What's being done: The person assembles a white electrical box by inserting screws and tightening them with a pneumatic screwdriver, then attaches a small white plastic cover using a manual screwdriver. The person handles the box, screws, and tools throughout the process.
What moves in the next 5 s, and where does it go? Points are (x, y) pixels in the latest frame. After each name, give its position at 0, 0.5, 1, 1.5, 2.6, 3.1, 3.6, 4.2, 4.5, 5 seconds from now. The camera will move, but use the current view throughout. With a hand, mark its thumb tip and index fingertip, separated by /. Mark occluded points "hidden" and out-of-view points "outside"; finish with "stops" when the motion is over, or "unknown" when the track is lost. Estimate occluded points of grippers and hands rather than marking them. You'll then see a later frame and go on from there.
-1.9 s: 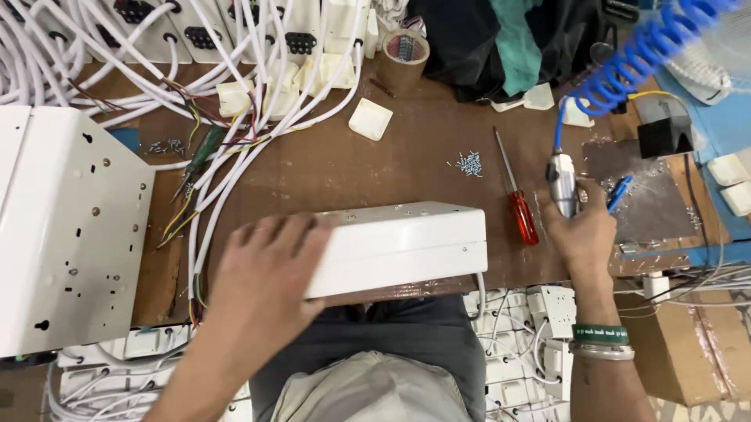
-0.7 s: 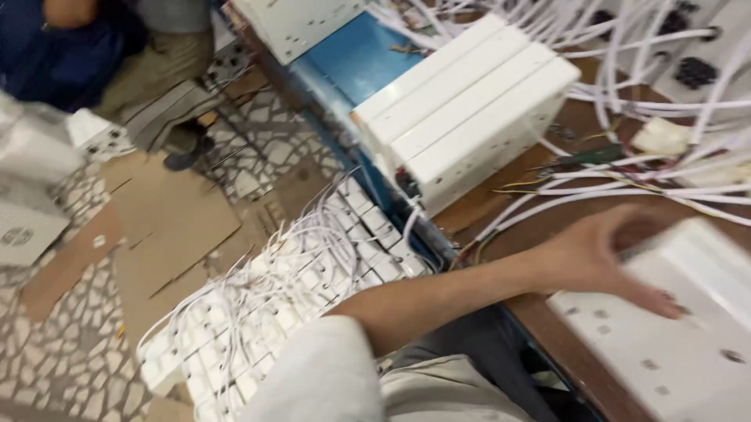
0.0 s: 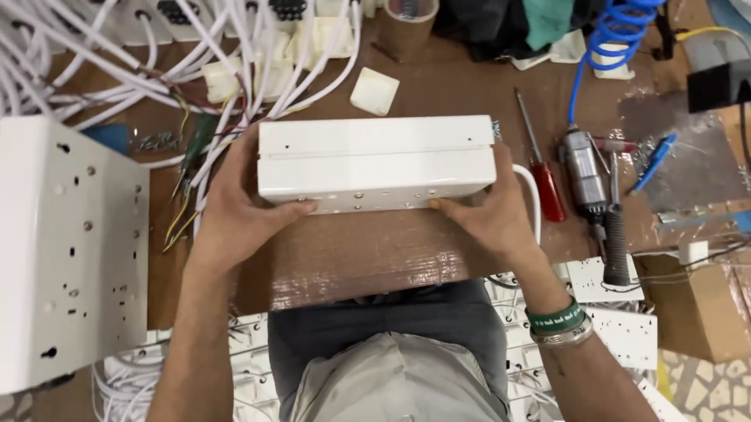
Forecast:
red-tipped mallet: (615, 211) (615, 211) (615, 211) (619, 215) (521, 212) (521, 213) (511, 213) (545, 155) (393, 117) (341, 108)
left hand: (311, 213)/(270, 128) (362, 184)/(308, 101) (435, 206)/(390, 129) (446, 206)/(400, 127) (443, 202)/(398, 116) (442, 201)/(398, 118) (443, 203)/(396, 116) (436, 201)/(382, 124) (426, 201)/(377, 127) (429, 196)/(375, 142)
right hand: (435, 210)/(476, 142) (491, 147)/(494, 107) (474, 145)/(474, 123) (614, 236)/(629, 241) (490, 227)/(500, 252) (490, 224)/(494, 249) (479, 228)/(488, 251) (531, 199)/(548, 206) (429, 158)/(406, 82) (373, 130)/(345, 89)

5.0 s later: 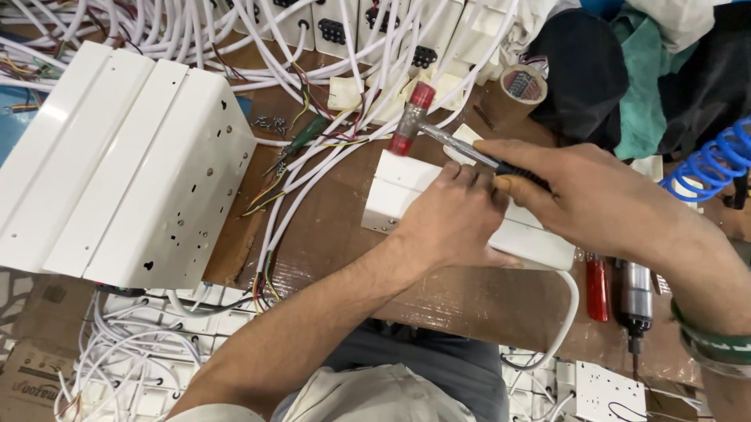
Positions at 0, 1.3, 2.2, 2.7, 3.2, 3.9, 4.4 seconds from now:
red-tipped mallet: (483, 159) (679, 213) (706, 337) (692, 339) stops
left hand: (515, 257)/(482, 195) (529, 264)/(493, 181) (521, 264)/(499, 177) (529, 263)/(499, 172) (519, 258)/(497, 179) (510, 261)/(494, 181) (510, 259)/(494, 180)
right hand: (507, 185)/(488, 146) (711, 246)/(691, 205) (700, 367)/(725, 345) (575, 249)/(579, 240) (576, 254)/(571, 237) (576, 234)/(568, 223) (568, 232)/(563, 227)

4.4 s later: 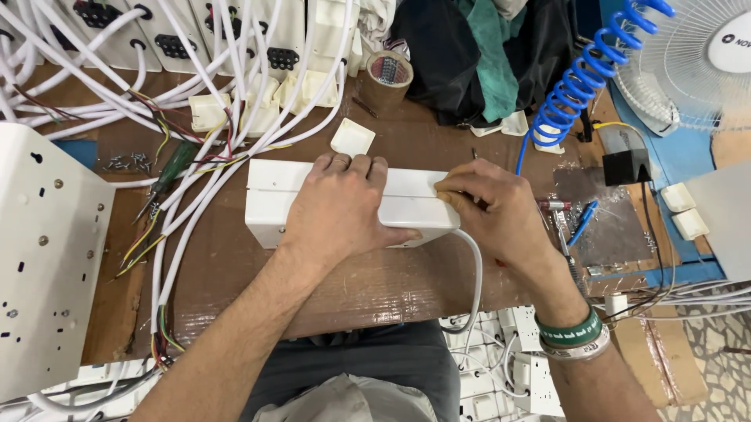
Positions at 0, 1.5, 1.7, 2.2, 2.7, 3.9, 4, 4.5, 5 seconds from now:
silver pneumatic screwdriver: hidden hidden hidden hidden (525, 219) (597, 131) (587, 134) (578, 127) (574, 125)
left hand: (408, 235)/(374, 163) (408, 238)/(377, 165) (410, 237)/(377, 165) (410, 238)/(378, 167) (412, 237)/(377, 168) (433, 232)/(406, 162) stops
right hand: (446, 198)/(440, 194) (444, 201)/(445, 193) (448, 202)/(447, 194) (454, 203)/(447, 197) (504, 231)/(533, 214) (565, 110)/(550, 101) (548, 111)/(537, 105) (545, 109)/(534, 103) (541, 111)/(529, 104)

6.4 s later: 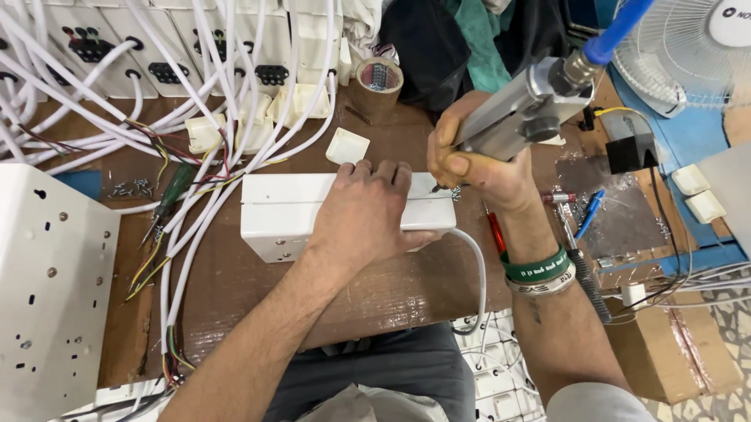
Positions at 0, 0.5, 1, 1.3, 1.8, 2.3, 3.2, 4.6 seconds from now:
white electrical box: (349, 215) (347, 215) (349, 214) (349, 214) (349, 215) (362, 224) (360, 237) (360, 237)
silver pneumatic screwdriver: (514, 120) (520, 122) (512, 127) (526, 113) (588, 143) (538, 200) (522, 210) (513, 204)
left hand: (427, 241)/(398, 170) (427, 240)/(398, 172) (428, 239)/(398, 169) (428, 239)/(399, 168) (432, 240)/(402, 167) (454, 227)/(432, 167) (575, 214)/(555, 195) (559, 208)/(539, 192)
right hand: (448, 164)/(446, 140) (453, 165)/(453, 142) (442, 168)/(447, 140) (456, 150)/(459, 119) (574, 125)/(561, 122) (503, 200)/(504, 205) (494, 223)/(493, 213) (488, 216)/(487, 205)

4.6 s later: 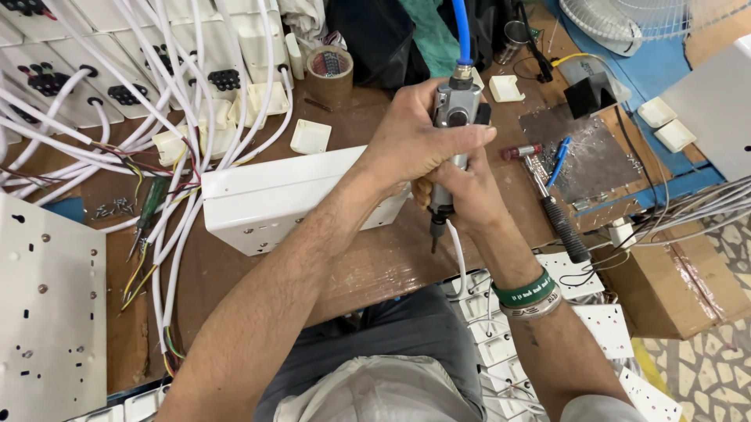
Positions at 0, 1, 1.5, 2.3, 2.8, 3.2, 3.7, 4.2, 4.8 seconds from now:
white electrical box: (303, 199) (303, 199) (303, 199) (294, 209) (275, 203) (274, 201) (237, 189) (223, 180) (227, 185)
silver pneumatic screwdriver: (451, 148) (448, 150) (500, 143) (476, 164) stops
small silver screw: hidden hidden hidden hidden hidden (216, 180) (209, 187) (203, 191) (202, 190)
left hand: (484, 138)/(463, 127) (479, 142)/(473, 115) (445, 139)/(414, 87) (224, 196)/(208, 185) (152, 198)/(175, 175) (245, 205)/(186, 170) (144, 189)/(188, 167) (131, 191)/(180, 165) (134, 192)/(182, 164)
right hand: (429, 164)/(428, 155) (428, 163)/(432, 154) (475, 150)/(488, 149) (421, 178)/(417, 169) (407, 136)/(422, 131) (230, 184)/(204, 171) (218, 186)/(200, 188) (207, 188)/(196, 187) (207, 192)/(198, 192)

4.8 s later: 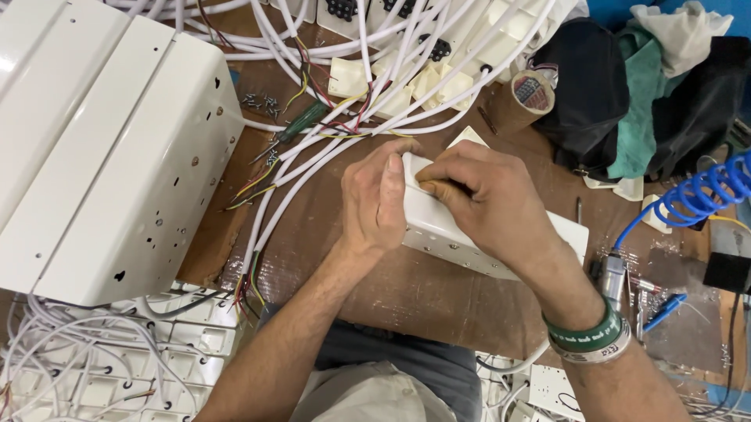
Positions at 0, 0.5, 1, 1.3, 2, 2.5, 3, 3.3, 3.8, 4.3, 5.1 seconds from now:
white electrical box: (488, 220) (488, 220) (489, 220) (491, 222) (491, 224) (486, 226) (481, 239) (475, 238) (471, 228) (478, 226) (477, 226)
silver pneumatic screwdriver: (611, 287) (611, 287) (611, 287) (611, 287) (611, 287) (611, 287) (607, 309) (630, 298) (635, 100) (557, 62) (534, 81)
left hand: (387, 157)/(424, 149) (386, 156)/(421, 151) (390, 158)/(421, 148) (391, 159)/(423, 148) (391, 162)/(423, 149) (386, 165)/(420, 157) (392, 190)/(418, 162) (391, 179)/(415, 161) (380, 167)/(410, 151) (385, 168)/(407, 147) (379, 167)/(404, 149)
right hand: (426, 189)/(420, 184) (425, 194)/(421, 172) (424, 185)/(421, 178) (422, 187)/(425, 180) (424, 187)/(421, 183) (458, 207)/(475, 154) (589, 326)/(619, 324) (633, 311)/(634, 300) (573, 98)/(597, 43) (516, 52)/(496, 85) (470, 102)/(463, 47)

